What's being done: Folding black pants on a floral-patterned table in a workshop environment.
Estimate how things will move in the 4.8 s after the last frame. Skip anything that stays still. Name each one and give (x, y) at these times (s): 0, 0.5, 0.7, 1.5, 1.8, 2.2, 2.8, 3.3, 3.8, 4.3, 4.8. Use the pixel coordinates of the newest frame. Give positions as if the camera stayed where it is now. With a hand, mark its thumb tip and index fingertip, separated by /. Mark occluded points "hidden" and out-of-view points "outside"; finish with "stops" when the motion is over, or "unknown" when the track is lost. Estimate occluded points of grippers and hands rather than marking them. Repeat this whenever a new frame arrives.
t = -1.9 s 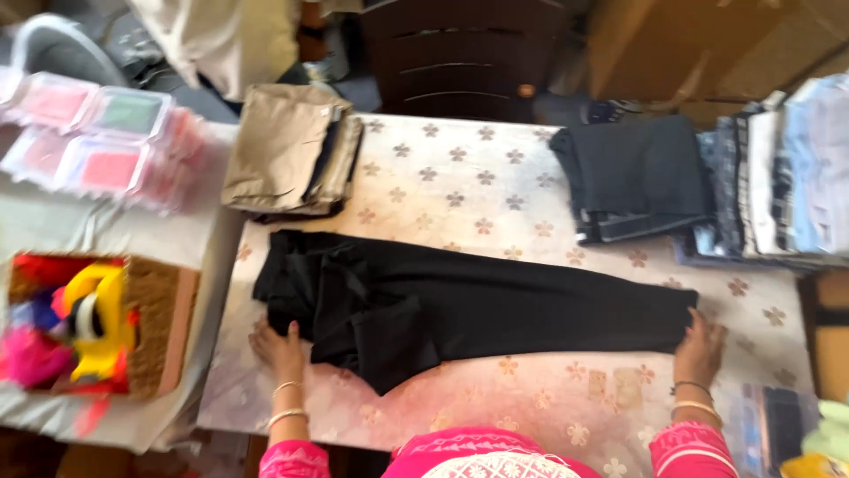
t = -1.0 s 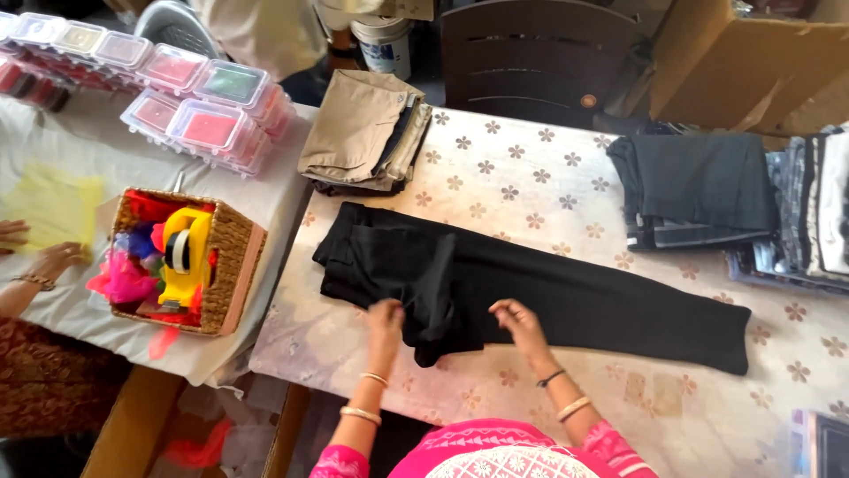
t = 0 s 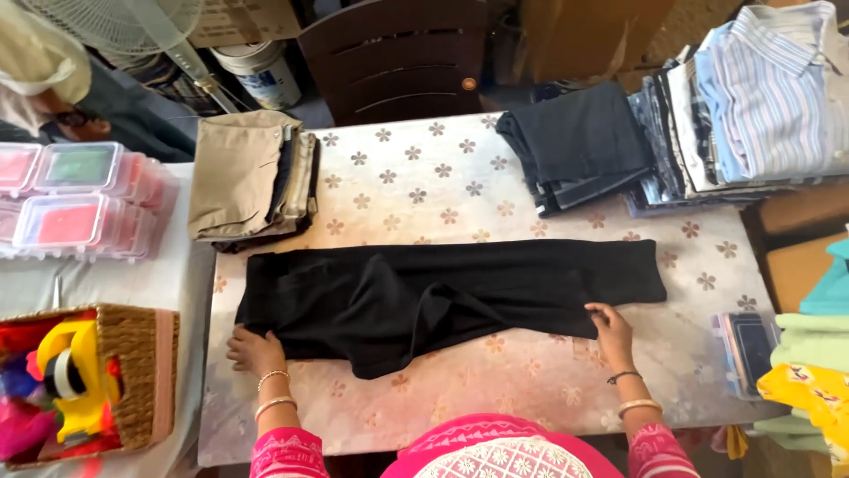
black pants: (444, 299) (446, 292) (441, 293) (446, 287) (441, 291) (446, 297) (454, 300) (452, 296) (446, 226) (467, 307) (468, 312)
left hand: (272, 328)/(242, 329) (311, 297)/(294, 273) (310, 294)/(294, 271) (308, 269)/(305, 261) (315, 263)/(313, 256) (321, 267)/(313, 252) (315, 287)/(309, 270) (264, 302)/(271, 285) (190, 276)/(206, 256) (285, 374)/(294, 358) (295, 357)/(268, 349)
right hand: (591, 312)/(589, 302) (670, 251)/(657, 246) (661, 271)/(648, 261) (654, 264)/(668, 238) (629, 260)/(630, 242) (622, 259)/(622, 242) (627, 257)/(633, 245) (638, 270)/(644, 253) (714, 227)/(707, 212) (688, 344)/(677, 328) (679, 311)/(702, 300)

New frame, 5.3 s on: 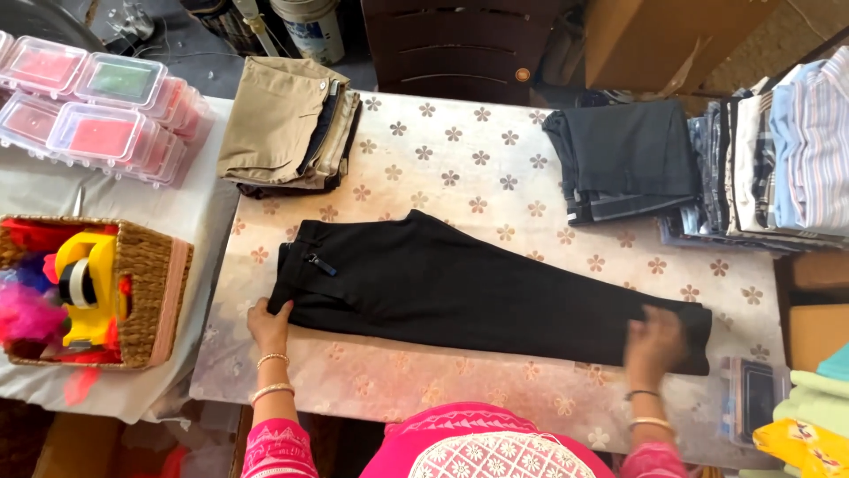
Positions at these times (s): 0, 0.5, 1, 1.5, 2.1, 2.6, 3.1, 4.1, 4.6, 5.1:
black pants: (478, 292) (462, 288) (457, 285) (460, 277) (460, 284) (466, 277) (463, 278) (473, 279) (479, 290) (482, 286)
left hand: (293, 303)/(274, 306) (379, 233)/(374, 214) (395, 226)/(397, 210) (442, 277)/(435, 245) (442, 278)/(434, 246) (444, 319)/(439, 283) (356, 299)/(344, 283) (439, 263)/(430, 232) (451, 261)/(446, 228) (455, 263)/(450, 230)
right hand: (633, 323)/(646, 308) (652, 313)/(672, 302) (672, 303)/(684, 303) (689, 298)/(703, 297) (676, 312)/(694, 296) (506, 308)/(515, 275) (555, 283)/(570, 260) (479, 278)/(479, 249) (594, 307)/(610, 278) (674, 315)/(700, 298)

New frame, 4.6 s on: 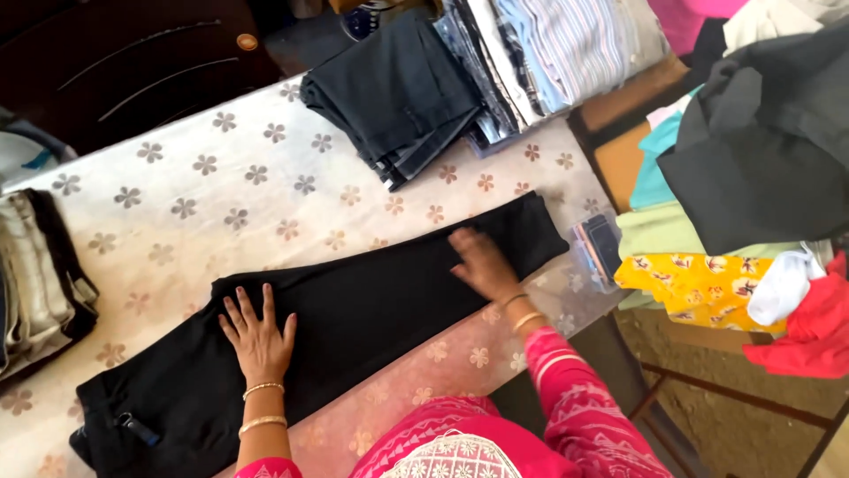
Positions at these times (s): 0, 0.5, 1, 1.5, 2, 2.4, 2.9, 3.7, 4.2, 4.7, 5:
black pants: (338, 325) (339, 320) (340, 314) (333, 317) (338, 314) (339, 314) (325, 316) (253, 357) (232, 377) (248, 357) (239, 363)
left hand: (294, 314)/(265, 284) (298, 313)/(271, 284) (306, 322)/(276, 296) (316, 302)/(285, 272) (354, 387)/(326, 356) (236, 445)/(198, 430) (276, 412)/(282, 403) (263, 368)/(233, 363) (273, 383)/(256, 341) (165, 437)/(135, 405) (145, 448)/(110, 423)
right hand: (454, 269)/(452, 236) (521, 230)/(533, 205) (528, 200)/(533, 191) (497, 238)/(512, 206) (514, 251)/(530, 223) (532, 236)/(551, 217) (495, 241)/(514, 209) (388, 368)/(381, 345) (323, 403)/(316, 374) (349, 398)/(343, 364) (356, 400)/(350, 366)

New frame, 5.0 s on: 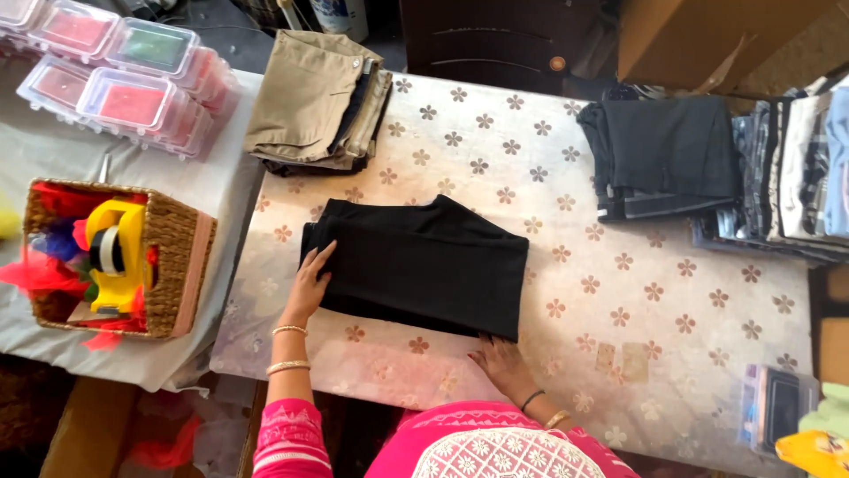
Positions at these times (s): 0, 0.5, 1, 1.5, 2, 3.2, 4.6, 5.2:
black pants: (418, 266) (415, 266) (409, 268) (413, 265) (505, 279) (504, 281) (511, 285) (511, 285)
left hand: (330, 275)/(332, 242) (332, 285)/(330, 259) (379, 280)/(364, 254) (394, 286)/(374, 257) (464, 323)/(449, 286) (472, 298)/(470, 261) (439, 316)/(432, 280) (381, 339)/(368, 307)
right hand: (471, 357)/(482, 329) (482, 371)/(489, 341) (516, 312)/(518, 307) (502, 288)/(509, 283) (613, 291)/(618, 285) (546, 297)/(564, 263) (615, 339)/(645, 324) (608, 389)/(637, 371)

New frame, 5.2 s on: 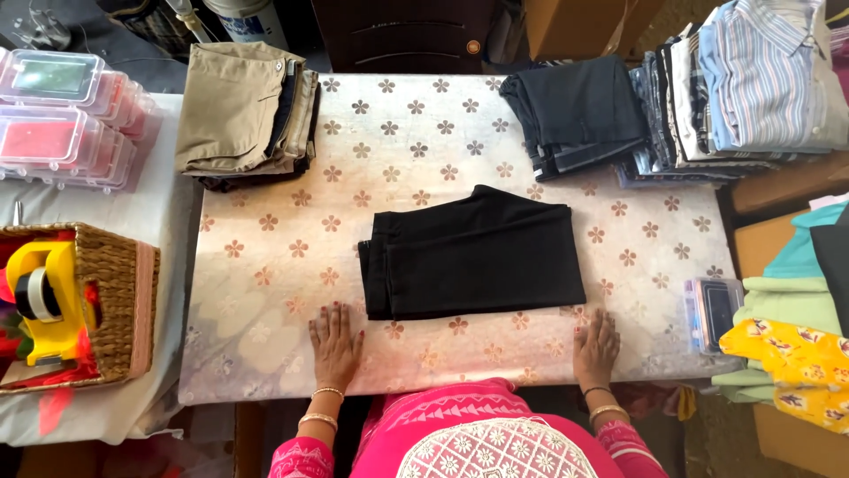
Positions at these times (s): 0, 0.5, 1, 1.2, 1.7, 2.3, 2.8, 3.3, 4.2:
left hand: (361, 332)/(342, 304) (361, 329)/(345, 303) (407, 312)/(392, 309) (404, 304)/(397, 314) (388, 291)/(394, 306) (382, 283)/(385, 280) (376, 278)/(386, 277) (400, 286)/(382, 272) (410, 286)/(402, 280)
right hand: (578, 331)/(599, 308) (578, 329)/(599, 307) (535, 316)/(531, 306) (496, 307)/(493, 299) (424, 307)/(416, 288) (415, 306)/(419, 291) (417, 297)/(419, 293) (418, 312)/(414, 299) (450, 294)/(449, 292)

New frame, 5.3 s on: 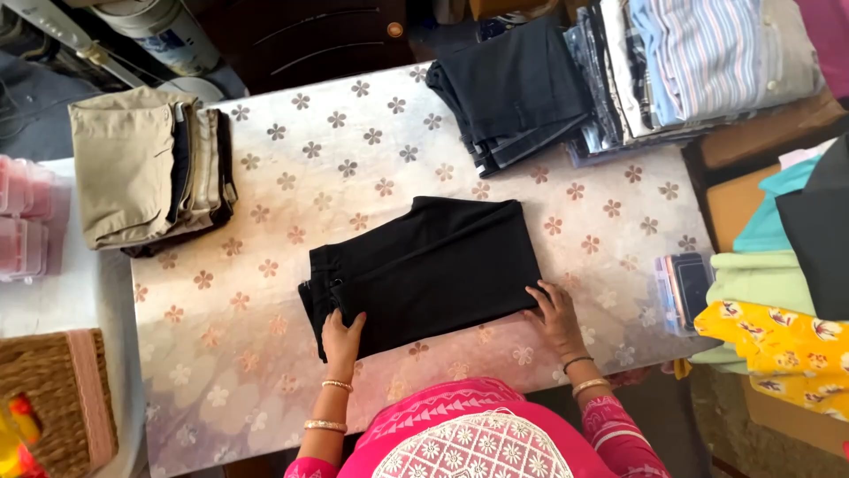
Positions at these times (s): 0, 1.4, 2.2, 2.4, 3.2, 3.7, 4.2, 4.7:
black pants: (424, 274) (446, 271) (437, 269) (428, 266) (425, 264) (421, 267) (374, 281) (375, 290)
left hand: (364, 313)/(346, 313) (363, 308)/(351, 285) (414, 302)/(396, 271) (404, 301)/(378, 269) (426, 257)/(410, 228) (432, 271)/(434, 239) (368, 313)/(382, 296) (349, 306)/(334, 279)
right hand: (523, 312)/(529, 286) (523, 298)/(523, 291) (482, 280)/(490, 250) (499, 259)/(520, 223) (524, 258)/(535, 242) (510, 268)/(517, 242) (382, 319)/(373, 273) (395, 351)/(383, 338)

